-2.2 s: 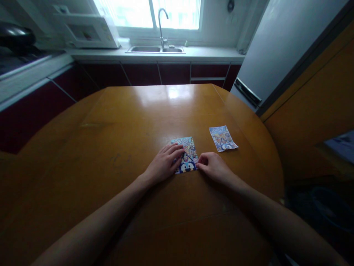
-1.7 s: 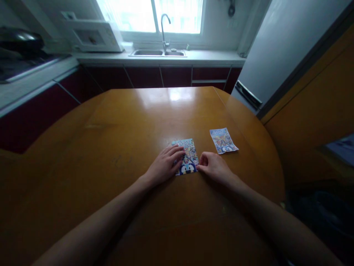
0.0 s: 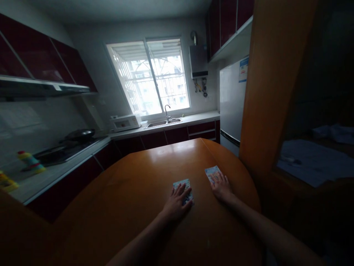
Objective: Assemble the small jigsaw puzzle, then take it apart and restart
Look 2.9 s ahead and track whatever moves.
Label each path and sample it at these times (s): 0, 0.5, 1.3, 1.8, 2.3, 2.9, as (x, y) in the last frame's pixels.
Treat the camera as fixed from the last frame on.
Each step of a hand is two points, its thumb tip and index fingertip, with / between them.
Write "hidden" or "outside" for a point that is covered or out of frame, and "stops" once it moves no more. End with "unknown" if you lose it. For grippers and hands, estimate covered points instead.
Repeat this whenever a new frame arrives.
small cartoon jigsaw puzzle: (183, 192) (211, 178) (213, 178) (213, 178) (213, 178) (216, 177)
puzzle reference picture sheet: (214, 175) (229, 169) stops
left hand: (192, 202)/(191, 188) (223, 186)/(218, 176) (170, 198)/(167, 186) (176, 203)/(175, 191) (176, 203)/(175, 191) (221, 178)/(217, 168)
right hand: (212, 182)/(212, 175) (228, 175)/(227, 169) (189, 197)/(186, 183) (177, 199)/(176, 189) (182, 196)/(177, 188) (232, 171)/(234, 164)

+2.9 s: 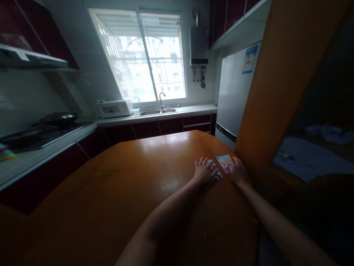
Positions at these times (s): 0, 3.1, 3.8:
small cartoon jigsaw puzzle: (213, 171) (120, 227) (137, 214)
puzzle reference picture sheet: (226, 163) (150, 204) (164, 187)
left hand: (218, 171)/(214, 162) (114, 182)/(121, 175) (143, 197)/(145, 191)
right hand: (229, 165)/(230, 158) (191, 180)/(188, 171) (176, 189)/(172, 188)

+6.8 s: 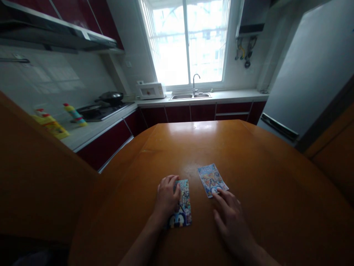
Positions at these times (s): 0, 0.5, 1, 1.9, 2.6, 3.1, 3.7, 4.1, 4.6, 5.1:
small cartoon jigsaw puzzle: (180, 202) (180, 202) (174, 196) (174, 206) (183, 196) stops
puzzle reference picture sheet: (212, 180) (201, 170) (187, 158) stops
left hand: (177, 184)/(179, 178) (182, 184)/(182, 182) (194, 204)/(192, 183) (178, 177)/(176, 181) (180, 175)/(180, 175) (179, 177)/(183, 172) (177, 175)/(180, 173) (178, 174)/(179, 173) (178, 174)/(177, 175) (183, 181)/(182, 174)
right hand: (219, 209)/(211, 195) (200, 192)/(199, 178) (190, 169)/(187, 162) (183, 178)/(177, 177) (182, 176)/(181, 176) (185, 176)/(180, 170) (180, 177)/(178, 174) (183, 173)/(180, 173) (185, 169)/(181, 170) (183, 170)/(184, 172)

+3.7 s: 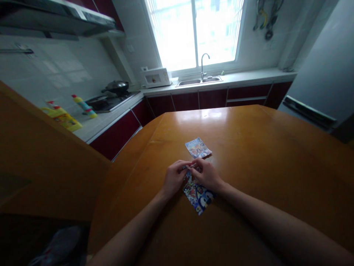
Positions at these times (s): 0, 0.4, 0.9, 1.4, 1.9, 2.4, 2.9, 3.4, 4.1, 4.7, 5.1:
left hand: (189, 168)/(192, 165) (190, 166)/(191, 166) (190, 166)/(189, 167) (195, 173)/(194, 166) (186, 167)/(193, 164) (198, 180)/(197, 168) (197, 180)/(197, 175) (193, 172)/(194, 174) (186, 170)/(191, 165) (182, 193)/(182, 191) unknown
right hand: (191, 169)/(190, 166) (195, 165)/(191, 165) (197, 161)/(192, 162) (195, 162)/(196, 164) (194, 168)/(192, 163) (197, 161)/(196, 161) (202, 161)/(196, 161) (197, 164)/(193, 165) stops

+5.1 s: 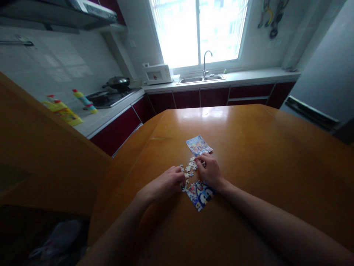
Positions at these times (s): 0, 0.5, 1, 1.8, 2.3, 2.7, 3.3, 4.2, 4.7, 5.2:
small cartoon jigsaw puzzle: (195, 188) (196, 191) (195, 190) (197, 191) (198, 192) (198, 190) (200, 187) (201, 189) (203, 189) (200, 188)
right hand: (196, 160)/(194, 163) (187, 175)/(186, 175) (191, 173)/(187, 177) (195, 173)/(190, 177) (189, 178)/(190, 180) (193, 168)/(194, 172) (212, 199)/(206, 183) (211, 169)/(207, 164) (209, 174)/(207, 173) (203, 194)/(204, 189)

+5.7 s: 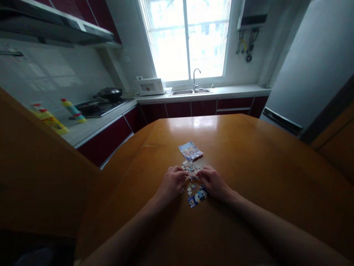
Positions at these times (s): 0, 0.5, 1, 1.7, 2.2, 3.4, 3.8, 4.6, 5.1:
small cartoon jigsaw puzzle: (194, 187) (194, 187) (194, 187) (192, 181) (192, 182) (190, 177) (193, 179) stops
left hand: (187, 177)/(190, 178) (189, 177)/(192, 179) (185, 177)/(189, 174) (192, 199)/(196, 195) (188, 187)/(190, 189) (188, 196)/(191, 199) (186, 179)/(188, 181) (189, 184)/(192, 185) (188, 184)/(197, 183)
right hand: (200, 176)/(197, 180) (201, 174)/(198, 174) (201, 203)/(200, 189) (203, 178)/(201, 178) (202, 180)/(203, 179) (203, 182)/(200, 183) (210, 199)/(208, 195) (208, 189)/(203, 190) (202, 199)/(201, 193)

